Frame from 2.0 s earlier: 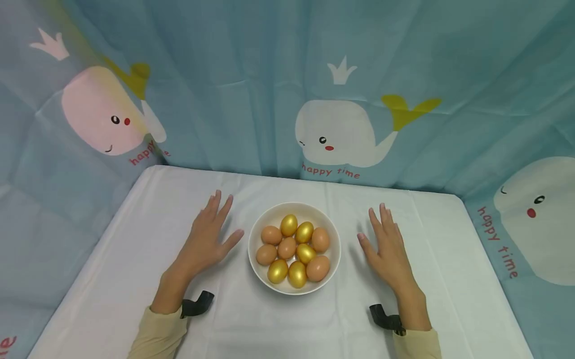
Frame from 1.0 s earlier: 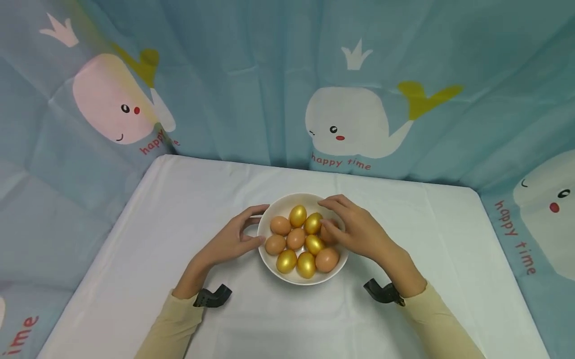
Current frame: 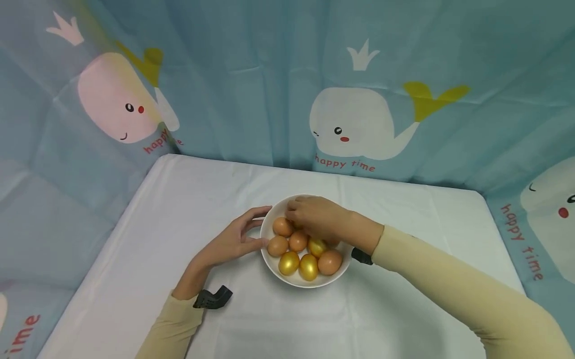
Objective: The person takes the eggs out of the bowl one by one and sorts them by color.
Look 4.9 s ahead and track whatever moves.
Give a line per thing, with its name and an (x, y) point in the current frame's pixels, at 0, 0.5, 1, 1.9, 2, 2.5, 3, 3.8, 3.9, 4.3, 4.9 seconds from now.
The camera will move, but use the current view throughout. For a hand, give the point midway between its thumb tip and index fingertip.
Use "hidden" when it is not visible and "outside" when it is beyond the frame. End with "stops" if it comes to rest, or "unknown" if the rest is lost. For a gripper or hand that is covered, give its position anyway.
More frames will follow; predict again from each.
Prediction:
golden egg: (299, 221) (298, 223) (297, 225) (302, 215) (307, 214) (337, 208) (359, 214) (367, 227) stops
right hand: (288, 225) (289, 230) (287, 228) (294, 219) (297, 218) (329, 210) (352, 213) (360, 226) (360, 226) stops

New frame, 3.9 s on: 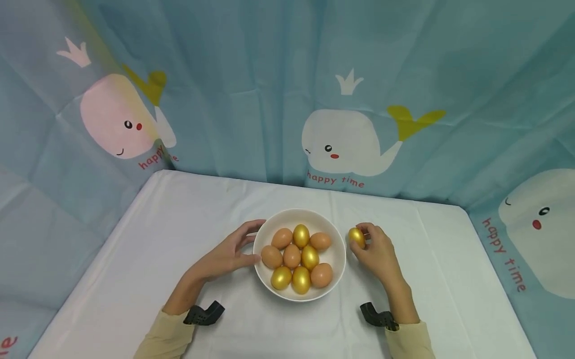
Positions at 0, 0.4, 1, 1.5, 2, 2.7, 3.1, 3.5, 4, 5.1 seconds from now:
right hand: (351, 238) (352, 236) (354, 237) (354, 234) (354, 229) (334, 219) (317, 216) (296, 226) (291, 234) (284, 240)

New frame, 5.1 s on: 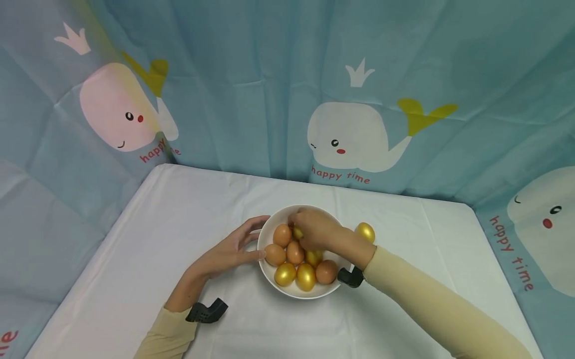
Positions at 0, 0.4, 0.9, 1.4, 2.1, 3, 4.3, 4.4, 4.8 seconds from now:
golden egg: (298, 232) (298, 232) (302, 222) (321, 215) (367, 218) (385, 221) (384, 234) stops
right hand: (289, 237) (288, 237) (294, 226) (313, 218) (361, 218) (380, 220) (378, 232) stops

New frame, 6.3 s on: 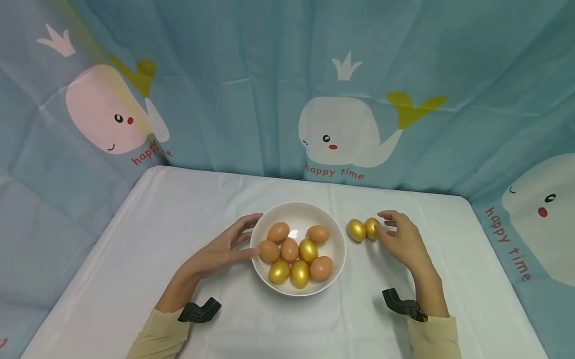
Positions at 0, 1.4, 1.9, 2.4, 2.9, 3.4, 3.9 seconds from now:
right hand: (374, 222) (309, 229) (298, 245) (294, 251) stops

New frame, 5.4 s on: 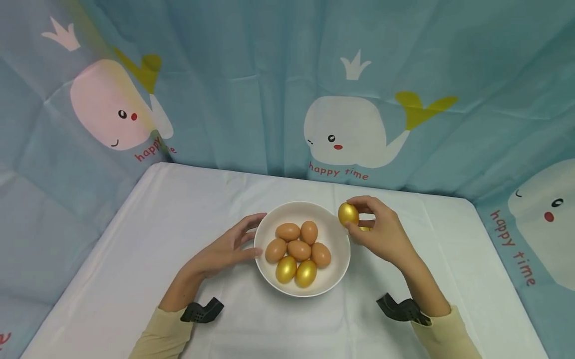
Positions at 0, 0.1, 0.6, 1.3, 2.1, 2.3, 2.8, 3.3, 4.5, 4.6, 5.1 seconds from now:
golden egg: (349, 214) (357, 214) (385, 216) (395, 223) (395, 228) stops
right hand: (344, 215) (352, 214) (380, 214) (392, 219) (393, 224) (392, 225) (390, 227) (390, 227) (398, 225) (400, 224) (382, 218)

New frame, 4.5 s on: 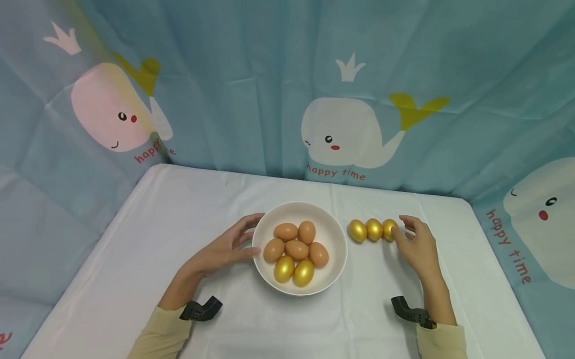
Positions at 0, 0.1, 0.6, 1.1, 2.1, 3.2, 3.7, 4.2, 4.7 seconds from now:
right hand: (395, 224) (396, 223) (379, 217) (344, 218) (281, 245) (271, 273) (277, 278) stops

